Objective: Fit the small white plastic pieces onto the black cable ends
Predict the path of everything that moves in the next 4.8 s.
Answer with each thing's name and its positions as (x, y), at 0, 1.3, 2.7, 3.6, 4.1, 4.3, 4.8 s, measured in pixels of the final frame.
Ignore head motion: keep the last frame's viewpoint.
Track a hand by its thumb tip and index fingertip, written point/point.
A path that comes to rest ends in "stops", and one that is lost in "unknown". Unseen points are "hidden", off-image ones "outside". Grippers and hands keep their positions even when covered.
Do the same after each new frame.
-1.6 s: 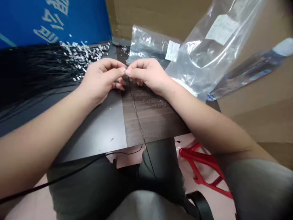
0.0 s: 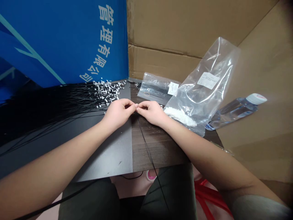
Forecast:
thin black cable: (150, 156) (151, 156) (150, 154) (170, 135) (168, 135) (168, 135) (166, 137)
left hand: (138, 106)/(135, 111) (139, 105)/(137, 105) (137, 103)/(134, 104) (146, 108)/(145, 108) (150, 105)/(148, 106) (151, 106)/(148, 106) (148, 97)/(144, 97)
right hand: (136, 109)/(136, 113) (134, 108)/(137, 111) (132, 110)/(136, 111) (160, 88)/(162, 91) (159, 87)/(159, 89) (159, 87)/(160, 89) (155, 89)/(157, 92)

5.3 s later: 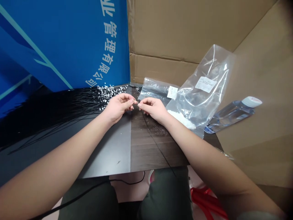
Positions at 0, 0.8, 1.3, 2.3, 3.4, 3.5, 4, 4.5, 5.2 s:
left hand: (137, 102)/(133, 101) (140, 108)/(137, 104) (140, 106)/(137, 104) (140, 105)/(137, 103) (148, 111)/(150, 111) (149, 111)/(151, 112) (147, 112)/(150, 111) (141, 103)/(136, 103) (137, 105)/(136, 104)
right hand: (138, 105)/(141, 107) (137, 107)/(138, 109) (140, 104)/(141, 105) (139, 104)/(140, 106) (154, 94)/(155, 96) (153, 94)/(154, 96) (153, 95)/(154, 97) (149, 97)/(150, 99) (138, 105)/(140, 107)

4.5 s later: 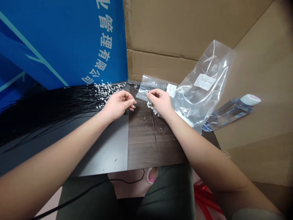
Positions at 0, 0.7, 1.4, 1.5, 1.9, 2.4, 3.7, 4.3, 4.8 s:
thin black cable: (156, 141) (151, 145) (152, 145) (152, 145) (152, 145) stops
left hand: (138, 101)/(133, 101) (133, 103)/(133, 102) (135, 104)/(135, 102) (135, 102)/(134, 100) (136, 105)/(134, 107) (136, 105)/(133, 107) (136, 103)/(132, 108) (135, 103)/(133, 105) (134, 104)/(133, 105)
right hand: (147, 95)/(148, 97) (134, 102)/(137, 105) (136, 103)/(139, 106) (136, 104)/(139, 106) (135, 106)/(138, 108) (135, 105)/(138, 107) (132, 109)/(135, 111) stops

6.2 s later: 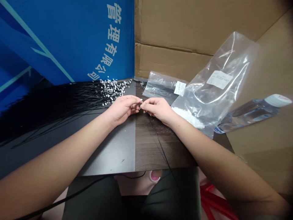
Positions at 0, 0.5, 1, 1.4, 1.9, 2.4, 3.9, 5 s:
thin black cable: (162, 147) (161, 147) (159, 147) (159, 147) (159, 147) (159, 147) (167, 146) (169, 145)

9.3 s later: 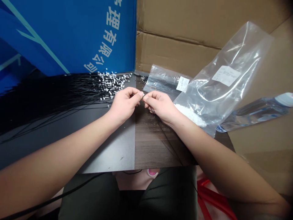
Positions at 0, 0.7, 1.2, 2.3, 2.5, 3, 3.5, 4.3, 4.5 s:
thin black cable: (168, 142) (162, 142) (164, 143) (167, 142) (166, 142) (165, 142) (161, 143) (143, 146) (142, 145)
left hand: (145, 95)/(141, 99) (144, 94)/(141, 98) (143, 95)/(141, 99) (143, 91)/(141, 96) (143, 90)/(141, 93) (144, 93)/(143, 95) (148, 97)/(144, 101) (146, 100)/(144, 104) (147, 101)/(145, 104)
right hand: (142, 99)/(146, 102) (142, 97)/(145, 101) (142, 97)/(145, 101) (141, 97)/(145, 100) (142, 96)/(145, 98) (141, 96)/(143, 99) (146, 96)/(145, 96) (146, 96)/(147, 100) (147, 97)/(149, 101)

